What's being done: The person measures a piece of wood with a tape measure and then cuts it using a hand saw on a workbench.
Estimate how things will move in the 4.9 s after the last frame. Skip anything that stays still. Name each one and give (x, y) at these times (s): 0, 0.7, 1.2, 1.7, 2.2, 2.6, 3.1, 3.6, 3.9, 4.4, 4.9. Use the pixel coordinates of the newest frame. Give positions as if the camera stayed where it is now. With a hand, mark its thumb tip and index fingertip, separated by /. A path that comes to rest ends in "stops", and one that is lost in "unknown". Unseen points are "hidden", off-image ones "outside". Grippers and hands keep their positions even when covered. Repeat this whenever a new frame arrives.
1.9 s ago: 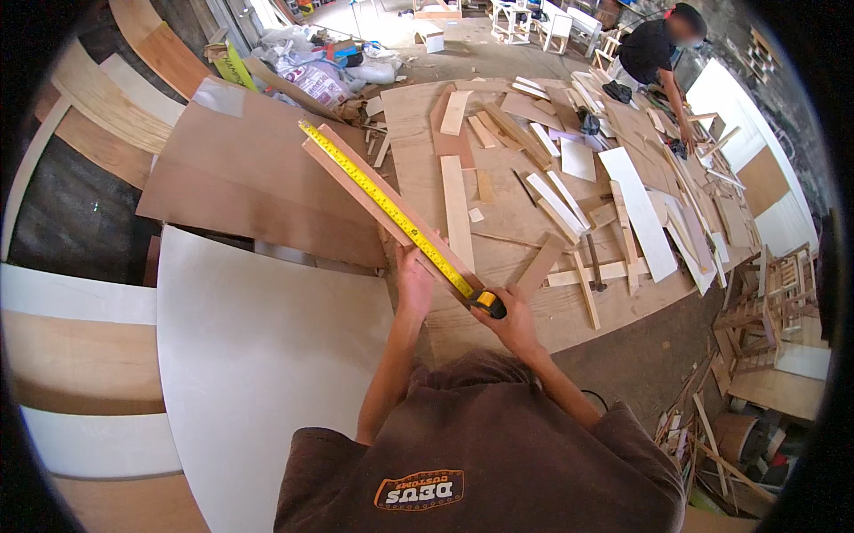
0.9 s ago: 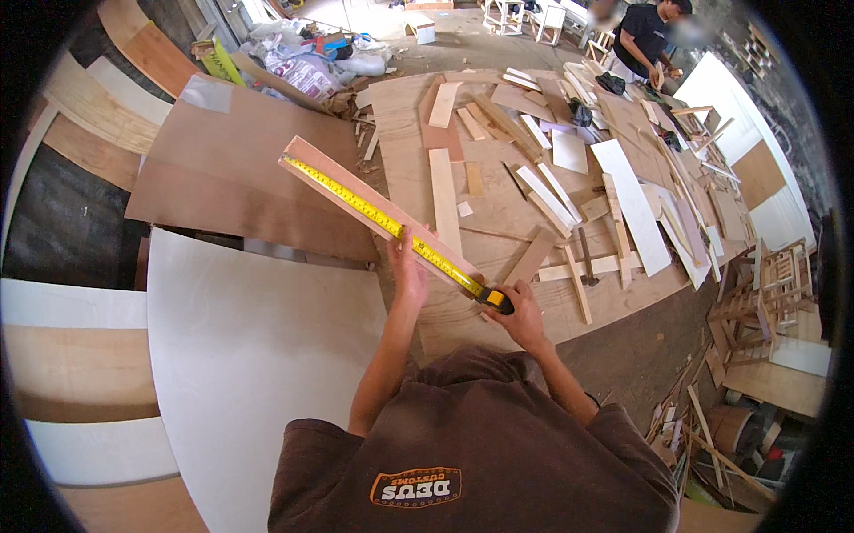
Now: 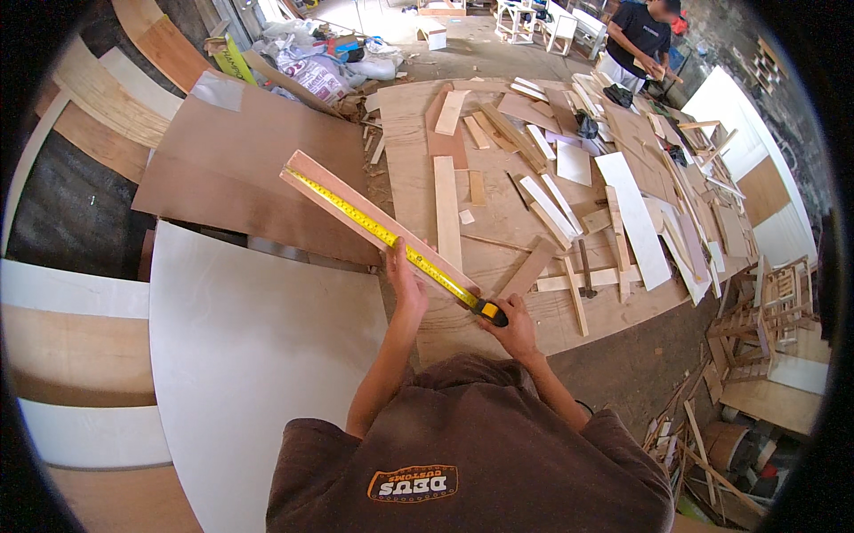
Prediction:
reddish-brown wood strip with a broken end: (382, 228) (374, 250) (402, 295) (446, 299) (498, 280) (529, 280) (521, 266) (509, 295) stops
yellow and black tape measure: (492, 313) (492, 310) (522, 317) (569, 315) (623, 286) (647, 273) (640, 265) (624, 273) (615, 285) stops
left hand: (399, 241)/(401, 236) (388, 252)/(389, 248) (404, 290)/(417, 285) (463, 294)/(479, 289) (503, 278)/(499, 274) (468, 274)/(453, 269) (485, 266)/(456, 260) (488, 294)/(446, 298) (551, 304)/(548, 286) (529, 295)/(525, 296) (463, 291)/(453, 289)
right hand: (481, 321)/(493, 301) (485, 315)/(494, 296) (508, 323)/(538, 290) (561, 310)/(574, 304) (616, 283)/(623, 277) (642, 270)/(642, 267) (635, 264)/(637, 260) (617, 271)/(623, 269) (608, 283)/(613, 283) stops

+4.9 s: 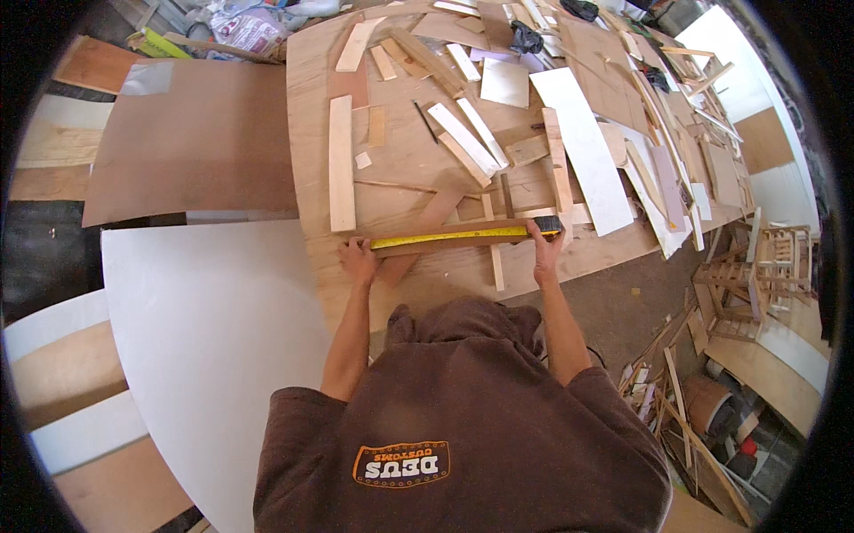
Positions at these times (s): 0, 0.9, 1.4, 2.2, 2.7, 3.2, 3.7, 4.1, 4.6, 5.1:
reddish-brown wood strip with a broken end: (434, 240) (441, 239) (445, 241) (441, 239) (439, 238) (435, 241) (431, 245) (427, 249) (427, 228) (362, 227)
yellow and black tape measure: (544, 227) (546, 219) (551, 216) (560, 220) (560, 222) (562, 222) (562, 220) (561, 222) (578, 217) (604, 220)
left hand: (368, 240)/(360, 239) (362, 242)/(354, 243) (360, 245)/(353, 246) (403, 239)/(354, 244) (453, 239)/(413, 228) (495, 232)/(479, 214) (509, 229)/(499, 218) (506, 230)/(493, 222) (502, 204)/(486, 200) (424, 187)/(404, 181)
right hand: (531, 223)/(549, 218) (530, 221)/(548, 214) (536, 216)/(553, 209) (544, 221)/(555, 218) (544, 221)/(556, 218) (541, 223)/(556, 219) (540, 224)/(556, 219) (539, 224)/(553, 220) (558, 217)/(573, 209) (578, 215)/(593, 210)

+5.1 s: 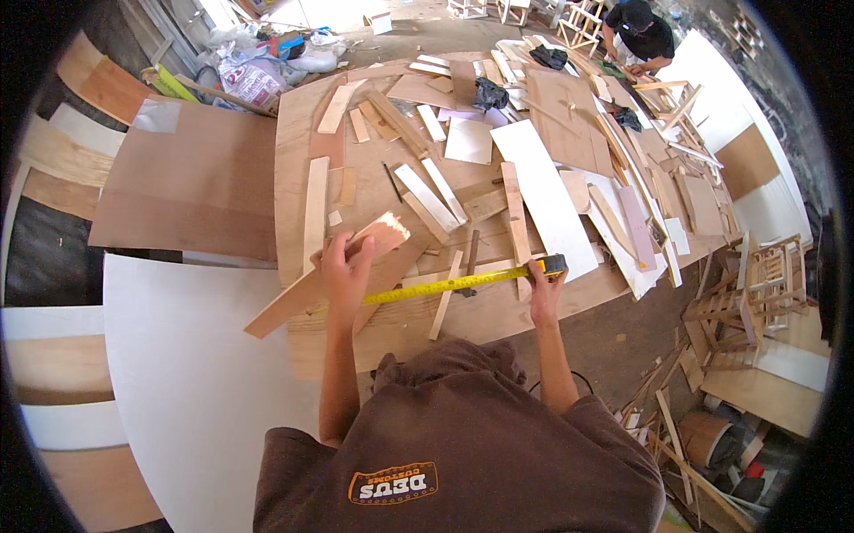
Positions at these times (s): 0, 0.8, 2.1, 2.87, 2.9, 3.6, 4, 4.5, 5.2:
reddish-brown wood strip with a broken end: (327, 277) (345, 327) (349, 335) (391, 367) (390, 370) (333, 346) (311, 327) (342, 339) (567, 353)
yellow and black tape measure: (550, 265) (522, 301) (420, 264) stops
left hand: (370, 241)/(355, 236) (386, 300)/(372, 295) (411, 352)/(404, 332) (456, 353)/(442, 342) (453, 353)/(439, 342) (394, 331)/(385, 322) (375, 319)/(367, 309) (402, 319)/(394, 311) (615, 362)/(602, 349)
right hand: (533, 263)/(551, 258) (515, 289)/(530, 297) (444, 376)/(450, 371) (483, 350)/(479, 342) (481, 350)/(477, 343) (447, 347)/(453, 340) (421, 341)/(433, 328) (433, 344)/(446, 333) (625, 383)/(625, 374)

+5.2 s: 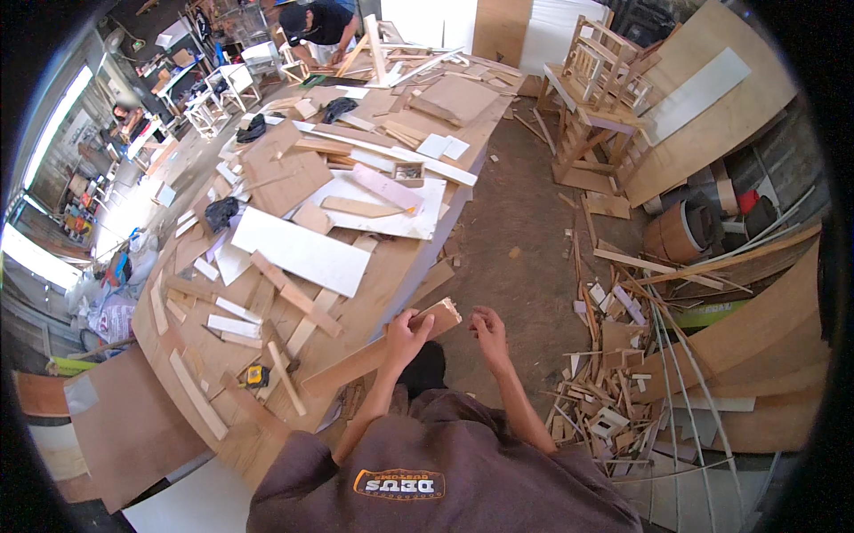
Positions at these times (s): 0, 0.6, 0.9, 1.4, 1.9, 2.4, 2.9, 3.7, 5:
reddish-brown wood strip with a broken end: (382, 350) (468, 202) (461, 180) (461, 139) (399, 131) (373, 126) (366, 122) (468, 80) (597, 424)
hand saw with green handle: (334, 81) (334, 81) (334, 81) (334, 81) (334, 81) (332, 82) (344, 67) (429, 35) (445, 356)
left hand: (432, 317)/(419, 316) (507, 178)/(494, 181) (483, 152)/(472, 159) (461, 116)/(454, 123) (400, 106)/(394, 113) (372, 108)/(368, 117) (359, 109)/(357, 117) (456, 71)/(452, 75) (575, 444)/(570, 448)
right hand: (476, 317)/(473, 309) (544, 203)/(541, 201) (521, 166)/(516, 166) (486, 115)/(481, 117) (426, 102)/(423, 104) (357, 95)/(361, 87) (363, 79)/(365, 83) (470, 59)/(469, 63) (489, 340)/(478, 346)

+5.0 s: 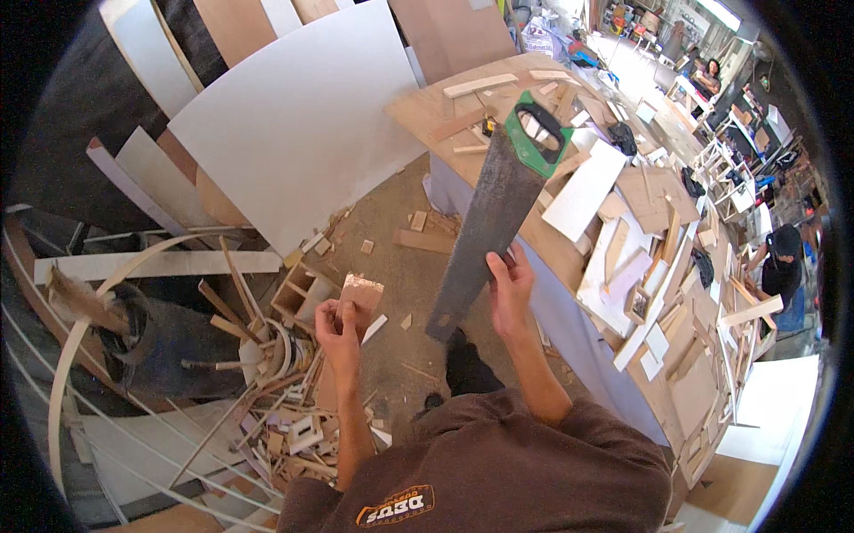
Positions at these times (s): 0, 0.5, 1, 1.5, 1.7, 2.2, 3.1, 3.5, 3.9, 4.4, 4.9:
reddish-brown wood strip with a broken end: (346, 340) (317, 178) (343, 99) (394, 78) (414, 82) (437, 88) (447, 98) (453, 128) (458, 123) (451, 128) (450, 132)
hand saw with green handle: (499, 203) (464, 92) (453, 75) (431, 84) (451, 111) (450, 136) (418, 127) (382, 125) (389, 134) (405, 118) (406, 110)
left hand: (346, 301)/(342, 302) (323, 156)/(321, 161) (362, 81)/(359, 86) (424, 81)/(424, 82) (443, 90)/(442, 92) (452, 113)/(455, 113) (436, 119)/(443, 124) (422, 154)/(435, 160) (421, 149)/(434, 156) (418, 154)/(431, 158) (420, 160)/(444, 162)
right hand: (498, 247)/(494, 241) (442, 118)/(445, 114) (452, 75)/(459, 74) (446, 107)/(448, 101) (445, 131)/(449, 127) (435, 148)/(445, 154) (401, 146)/(395, 150) (371, 139)/(363, 142) (379, 133)/(373, 139) (392, 112)/(387, 121) (394, 100)/(391, 112)

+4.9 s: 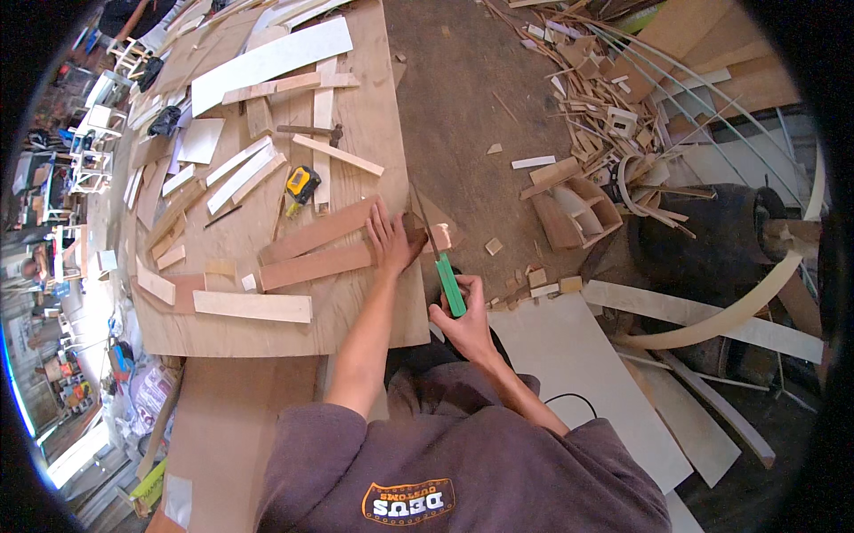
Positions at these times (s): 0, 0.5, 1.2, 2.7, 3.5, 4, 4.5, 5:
hand saw with green handle: (436, 256) (430, 268) (434, 274) (450, 288) (446, 267) (435, 267) (438, 277) (431, 271)

